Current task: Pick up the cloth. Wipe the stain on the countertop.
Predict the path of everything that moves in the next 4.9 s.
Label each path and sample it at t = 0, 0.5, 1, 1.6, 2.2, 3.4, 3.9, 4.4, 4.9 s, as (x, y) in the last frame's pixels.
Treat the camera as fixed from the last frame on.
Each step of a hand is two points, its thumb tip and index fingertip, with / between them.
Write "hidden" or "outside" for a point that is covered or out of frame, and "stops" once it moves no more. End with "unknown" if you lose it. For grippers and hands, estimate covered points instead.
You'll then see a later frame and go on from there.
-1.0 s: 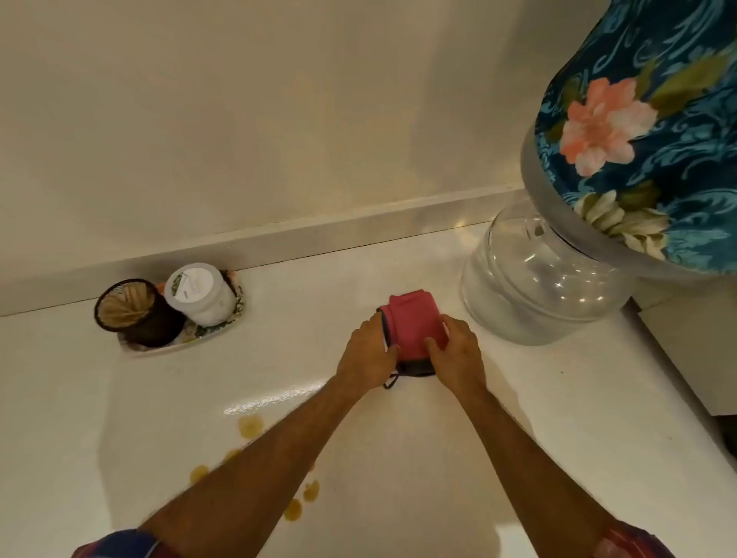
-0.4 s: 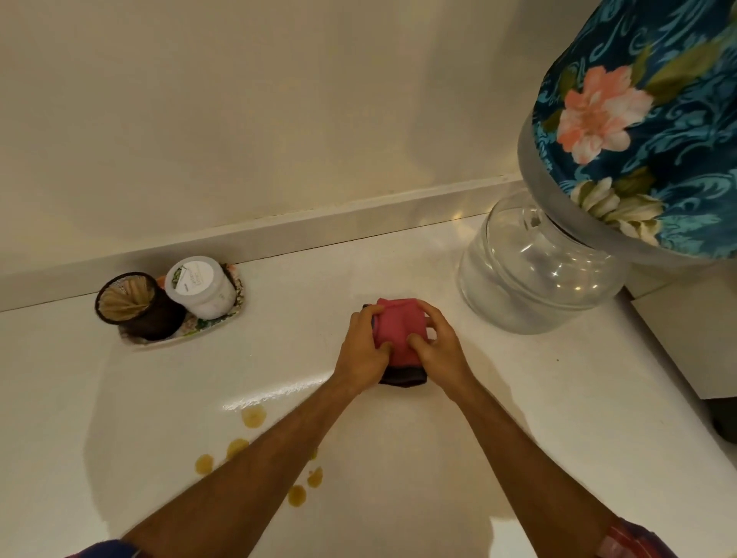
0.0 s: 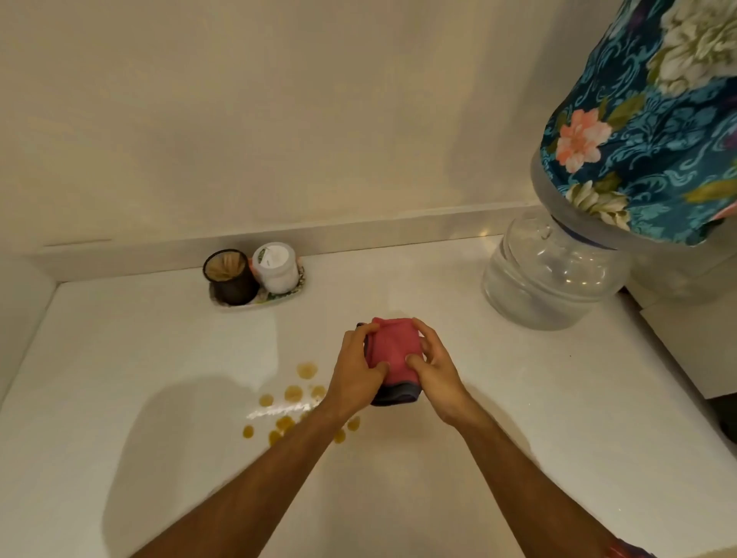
folded pink cloth with dark trim: (394, 358) (382, 416) (373, 390) (356, 416) (294, 373) (307, 450) (308, 366) (272, 477) (369, 373)
left hand: (384, 367)/(378, 327) (351, 443)/(352, 409) (225, 450)/(207, 410) (224, 450)/(203, 411) (226, 449)/(206, 411) (208, 454)/(203, 412) (224, 450)/(200, 410) (226, 451)/(201, 412) (232, 452)/(203, 411)
right hand: (411, 359)/(410, 321) (397, 417)/(411, 394) (360, 398)/(370, 374) (343, 435)/(352, 393) (294, 384)/(287, 362) (298, 481)/(294, 436) (286, 383)/(292, 352) (264, 517)/(254, 472) (347, 386)/(357, 355)

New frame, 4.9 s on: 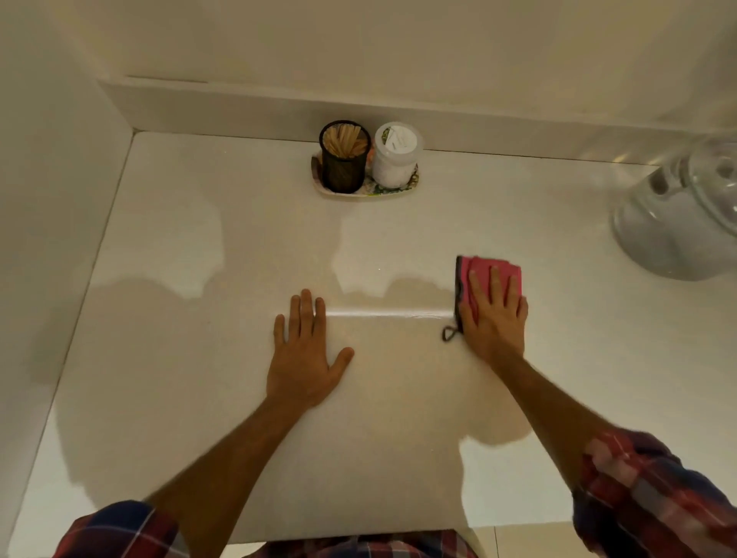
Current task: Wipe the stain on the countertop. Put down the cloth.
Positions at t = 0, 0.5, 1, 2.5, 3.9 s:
folded pink cloth with dark trim: (488, 292) (330, 298) (442, 356) (377, 362) (633, 276)
left hand: (348, 347)/(315, 302) (340, 336)/(308, 296) (346, 345)/(316, 301) (363, 377)/(350, 352) (622, 296)/(594, 235)
right hand: (462, 301)/(474, 271) (318, 330)/(313, 292) (435, 378)/(433, 336) (389, 368)/(394, 350) (650, 285)/(654, 258)

